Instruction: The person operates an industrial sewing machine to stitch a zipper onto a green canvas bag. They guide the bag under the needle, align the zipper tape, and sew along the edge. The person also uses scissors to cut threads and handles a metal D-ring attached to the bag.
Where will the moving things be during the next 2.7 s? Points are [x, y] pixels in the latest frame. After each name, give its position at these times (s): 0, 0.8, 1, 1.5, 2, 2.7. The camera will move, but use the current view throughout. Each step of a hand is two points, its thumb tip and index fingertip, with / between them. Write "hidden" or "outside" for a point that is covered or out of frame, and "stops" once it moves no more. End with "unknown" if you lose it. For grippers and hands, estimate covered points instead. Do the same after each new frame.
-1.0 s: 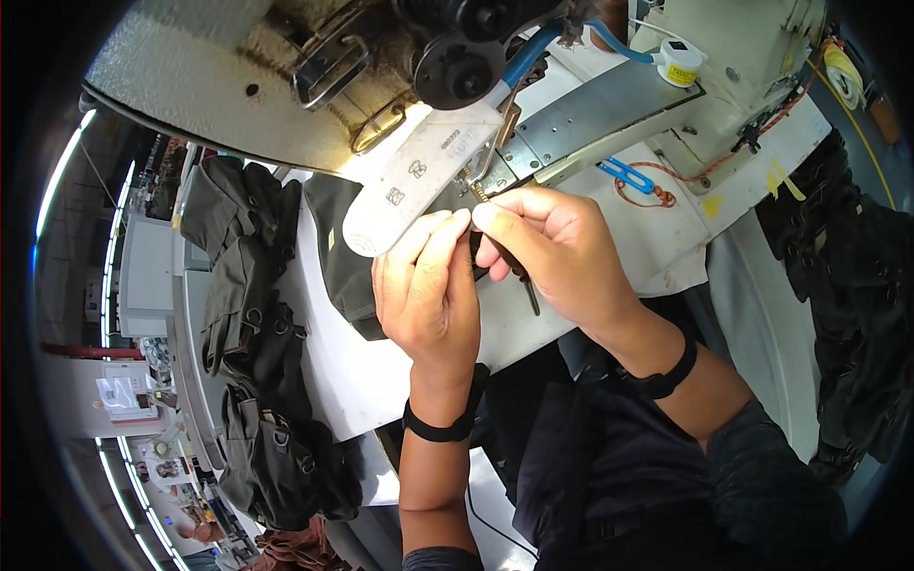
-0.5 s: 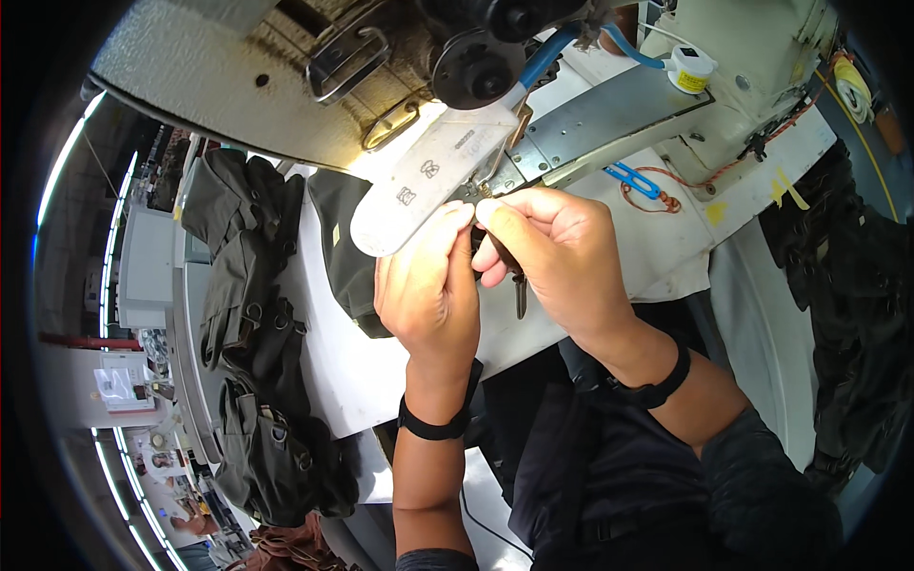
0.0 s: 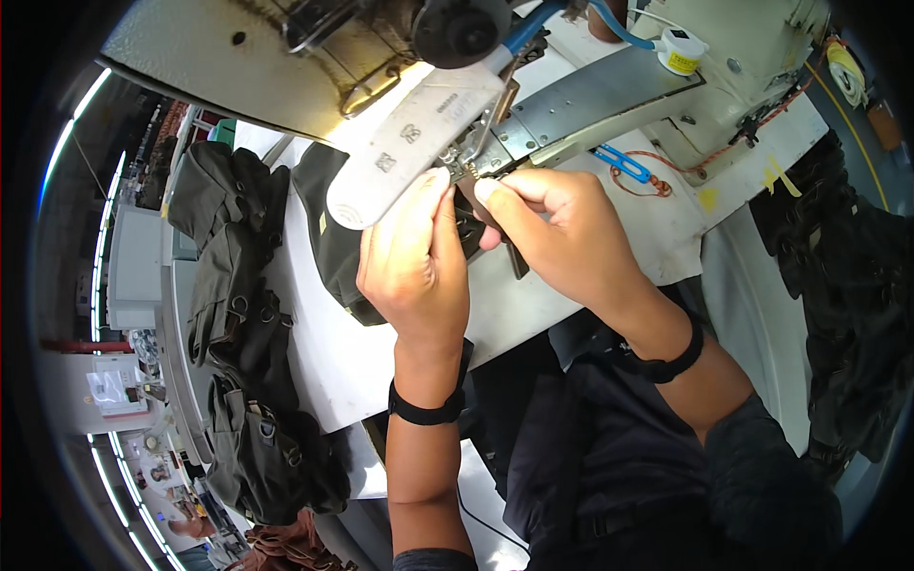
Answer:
green canvas bag: [347, 250] [354, 246] [361, 238] [407, 230] [414, 297] [435, 312]
brown leather strap tab: [493, 224] [490, 208] [496, 212] [463, 180] [480, 168] [546, 184]
left hand: [447, 194]/[440, 176] [441, 188]/[441, 172] [437, 185]/[439, 172] [441, 216]/[411, 174] [483, 330]/[449, 260] [605, 420]/[576, 370]
right hand: [488, 187]/[493, 223] [484, 176]/[485, 214] [484, 175]/[483, 215] [476, 204]/[490, 182] [522, 186]/[498, 172] unknown

